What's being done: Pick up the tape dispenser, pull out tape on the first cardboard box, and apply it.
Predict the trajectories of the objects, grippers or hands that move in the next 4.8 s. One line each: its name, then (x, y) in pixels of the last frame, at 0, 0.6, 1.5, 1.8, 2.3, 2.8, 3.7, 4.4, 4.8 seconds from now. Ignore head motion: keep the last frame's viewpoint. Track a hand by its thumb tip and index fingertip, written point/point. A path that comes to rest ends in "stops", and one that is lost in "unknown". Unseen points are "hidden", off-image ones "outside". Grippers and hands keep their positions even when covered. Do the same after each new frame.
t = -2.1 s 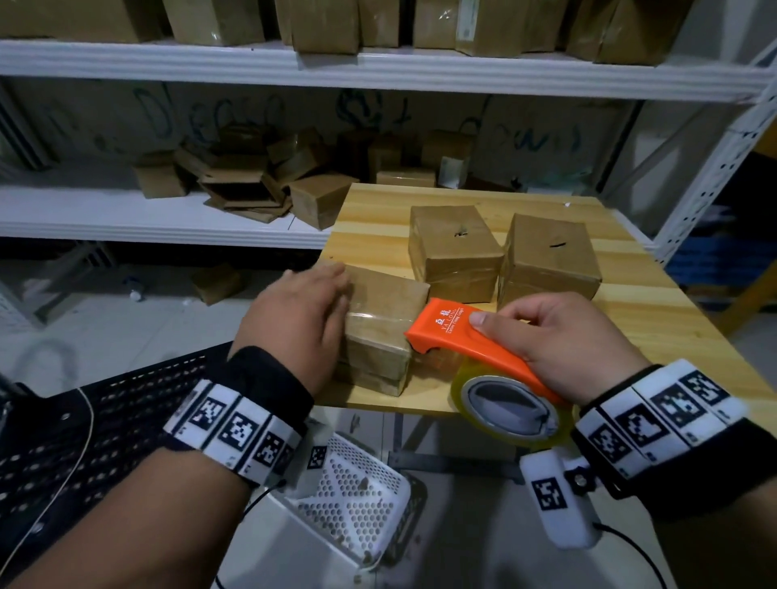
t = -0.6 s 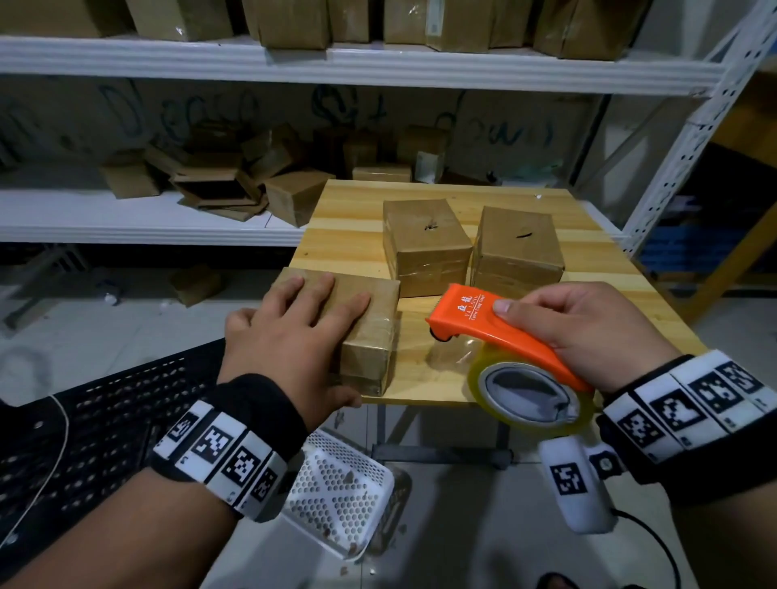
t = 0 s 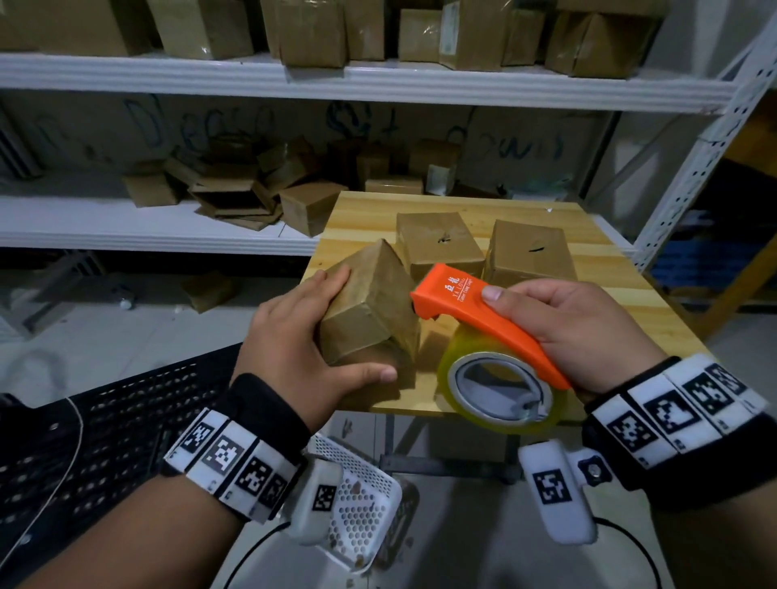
orange tape dispenser: (490, 347) (421, 328) (370, 333) (413, 351) (392, 359) (372, 351) (428, 388) (417, 377) (443, 364)
flat taped cardboard box: (368, 315) (336, 305) (315, 329) (323, 327) (323, 325) (310, 321) (315, 315) (317, 315) (325, 321)
left hand: (398, 378)/(344, 266) (326, 296)/(319, 280) (286, 270)/(297, 296) (281, 271)/(298, 300) (276, 265)/(309, 269) (314, 251)/(306, 247) (273, 250)/(273, 249) (281, 264)/(290, 268) (277, 268)/(286, 289)
right hand: (482, 286)/(481, 316) (418, 271)/(426, 298) (373, 276)/(386, 301) (417, 295)/(420, 318) (397, 311)/(403, 331) (389, 304)/(385, 322) (427, 340)/(420, 362) (414, 323)/(413, 346) (435, 311)/(436, 335)

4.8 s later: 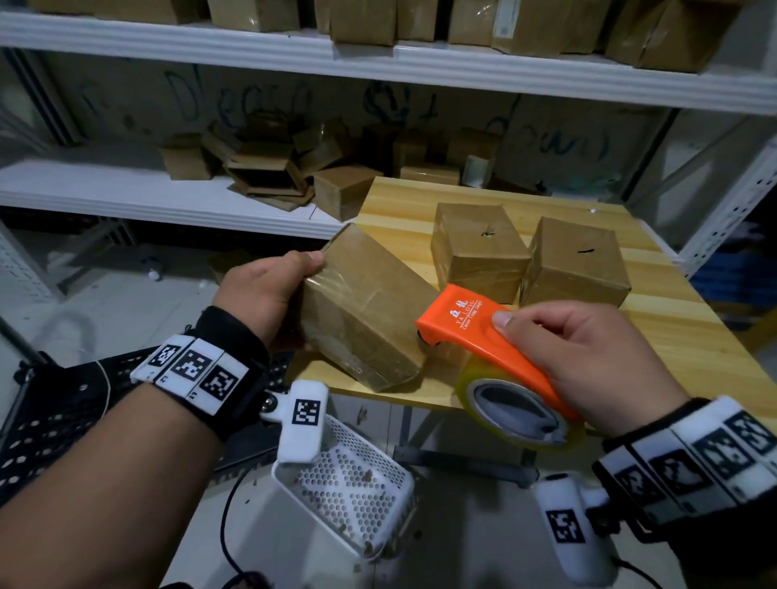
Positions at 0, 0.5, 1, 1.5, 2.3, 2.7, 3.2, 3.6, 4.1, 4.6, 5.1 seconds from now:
orange tape dispenser: (503, 366) (495, 377) (478, 371) (532, 388) (537, 358) (518, 333) (559, 352) stops
flat taped cardboard box: (368, 308) (366, 312) (379, 320) (389, 322) (390, 325) (386, 327) (396, 335) (399, 334) (404, 316) (409, 320) (408, 322)
left hand: (324, 250)/(330, 272) (317, 259)/(320, 288) (388, 293)/(373, 258) (387, 296)/(370, 260) (393, 298)/(375, 263) (395, 295)/(375, 265) (390, 294)/(383, 268) (379, 288)/(362, 267) (375, 293)/(364, 272) (362, 290)/(357, 262) (350, 277)/(366, 271)
right hand: (490, 309)/(486, 334) (479, 317)/(478, 344) (462, 307)/(461, 336) (514, 337)/(506, 352) (495, 326)/(527, 330) (519, 317)/(527, 301) (488, 261)/(466, 242) (436, 306)/(451, 298) (408, 310)/(438, 278) (468, 292)/(460, 282) (460, 313)/(478, 285)

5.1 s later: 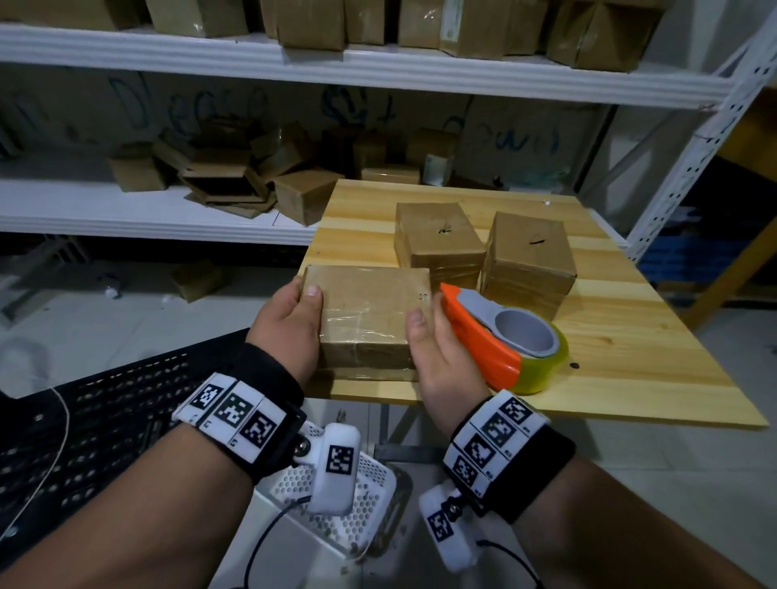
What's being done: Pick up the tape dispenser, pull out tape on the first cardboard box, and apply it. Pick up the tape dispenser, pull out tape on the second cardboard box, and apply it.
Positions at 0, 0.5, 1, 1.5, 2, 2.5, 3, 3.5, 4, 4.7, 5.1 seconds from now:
orange tape dispenser: (506, 338) (506, 338) (506, 338) (506, 338) (506, 338) (493, 323) (547, 307) (571, 325) stops
flat taped cardboard box: (368, 321) (379, 308) (376, 296) (358, 220) (372, 228) (373, 212) stops
cardboard box with hole and shipping label: (438, 243) (438, 243) (438, 243) (438, 243) (438, 243) (451, 243) (446, 265) (433, 321) (420, 321) stops
left hand: (311, 281)/(326, 274) (365, 342)/(326, 255) (343, 298)/(327, 273) (347, 185)/(328, 235) (352, 185)/(328, 234) (447, 249)/(453, 202) (444, 279)/(465, 239) (459, 366)/(423, 271) (452, 363)/(427, 301) (448, 366)/(427, 301) (451, 363)/(428, 312)
right hand: (417, 309)/(436, 280) (433, 299)/(425, 276) (510, 250)/(468, 255) (566, 226)/(506, 235) (558, 228)/(514, 236) (477, 320)/(480, 291) (546, 301)/(544, 282) (473, 302)/(463, 278) (457, 303)/(463, 276) stops

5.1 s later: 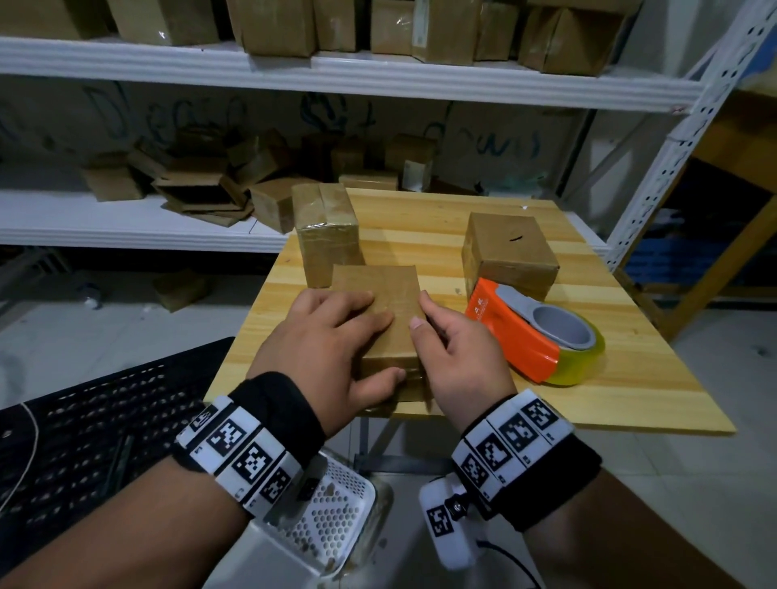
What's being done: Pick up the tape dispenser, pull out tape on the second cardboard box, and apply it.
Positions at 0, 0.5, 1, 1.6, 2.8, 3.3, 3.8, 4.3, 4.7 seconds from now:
orange tape dispenser: (535, 332) (486, 314) (508, 307) (500, 335) (555, 298) (575, 296) (587, 295) (565, 302) (504, 314)
cardboard box with hole and shipping label: (378, 330) (379, 331) (377, 328) (360, 331) (410, 348) (410, 348) (410, 348) (410, 348) (391, 332)
cardboard box with slit on top: (510, 254) (510, 254) (510, 254) (441, 276) (517, 243) (517, 234) (533, 263) (507, 258) (507, 258)
left hand: (402, 375)/(385, 321) (394, 376)/(372, 302) (387, 373)/(370, 308) (391, 344)/(378, 296) (504, 292)/(518, 186) (471, 274)/(518, 186) (501, 313)/(530, 219) (499, 216)/(496, 204) (387, 324)/(384, 259)
right hand: (415, 316)/(423, 284) (482, 287)/(493, 279) (524, 306)/(533, 312) (493, 271)/(500, 318) (603, 221)/(574, 287) (640, 222)/(619, 288) (661, 220)/(647, 292) (635, 227)/(601, 293) (544, 249)/(520, 293)

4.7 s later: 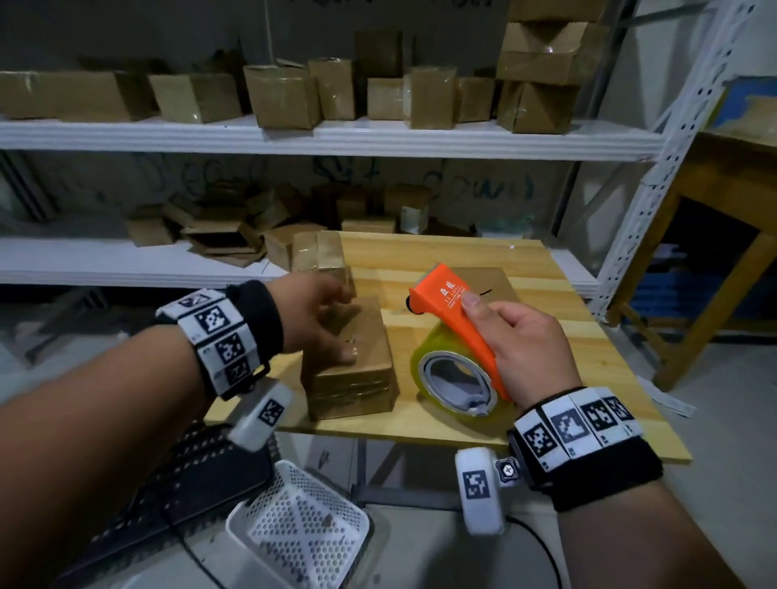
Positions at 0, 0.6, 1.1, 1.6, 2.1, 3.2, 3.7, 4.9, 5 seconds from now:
orange tape dispenser: (459, 346) (411, 346) (389, 354) (390, 360) (404, 364) (434, 373) (429, 377) (409, 368) (411, 368)
cardboard box with hole and shipping label: (348, 359) (309, 370) (309, 370) (309, 370) (309, 370) (309, 370) (309, 370) (307, 357) (304, 355)
left hand: (353, 353)/(356, 298) (335, 281)/(352, 297) (336, 334)/(350, 344) (338, 329)/(333, 348) (309, 316)/(307, 330) (283, 338)/(279, 363) (288, 355)/(285, 342) (347, 373)/(317, 312) (333, 366)/(313, 312)
right hand: (468, 292)/(461, 328) (419, 308)/(415, 322) (386, 336)/(395, 339) (385, 341)/(395, 346) (393, 342)/(405, 347) (408, 327)/(428, 352) (401, 333)/(422, 358) (391, 319)/(406, 351) (392, 319)/(405, 351)

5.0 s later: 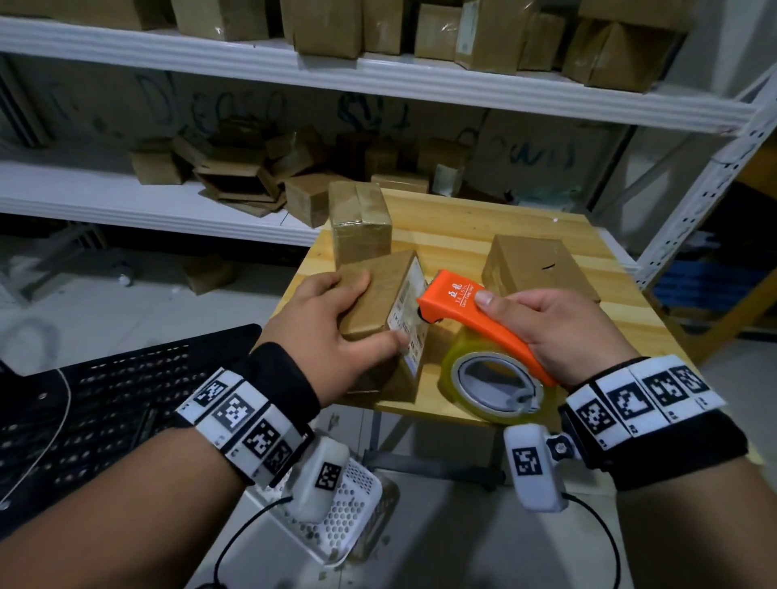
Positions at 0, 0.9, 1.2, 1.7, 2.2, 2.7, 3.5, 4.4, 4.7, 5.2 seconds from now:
orange tape dispenser: (489, 347) (487, 351) (482, 351) (492, 356) (495, 358) (482, 359) (463, 354) (455, 357) (450, 356) (446, 353)
cardboard box with hole and shipping label: (382, 324) (371, 318) (369, 321) (376, 321) (375, 324) (375, 326) (355, 319) (347, 311) (351, 311) (355, 312)
left hand: (405, 338)/(368, 273) (365, 318)/(346, 270) (356, 308)/(349, 276) (364, 317)/(352, 276) (355, 309)/(365, 294) (343, 310)/(345, 264) (373, 320)/(334, 281) (321, 280)/(322, 316) (316, 288)/(306, 257) (389, 355)/(346, 283)
right hand: (475, 289)/(478, 327) (473, 297)/(474, 330) (469, 301)/(467, 330) (477, 303)/(474, 332) (480, 307)/(478, 336) (460, 302)/(467, 336) (453, 296)/(453, 330) (439, 299)/(446, 338) (432, 296)/(444, 339) (431, 294)/(440, 337)

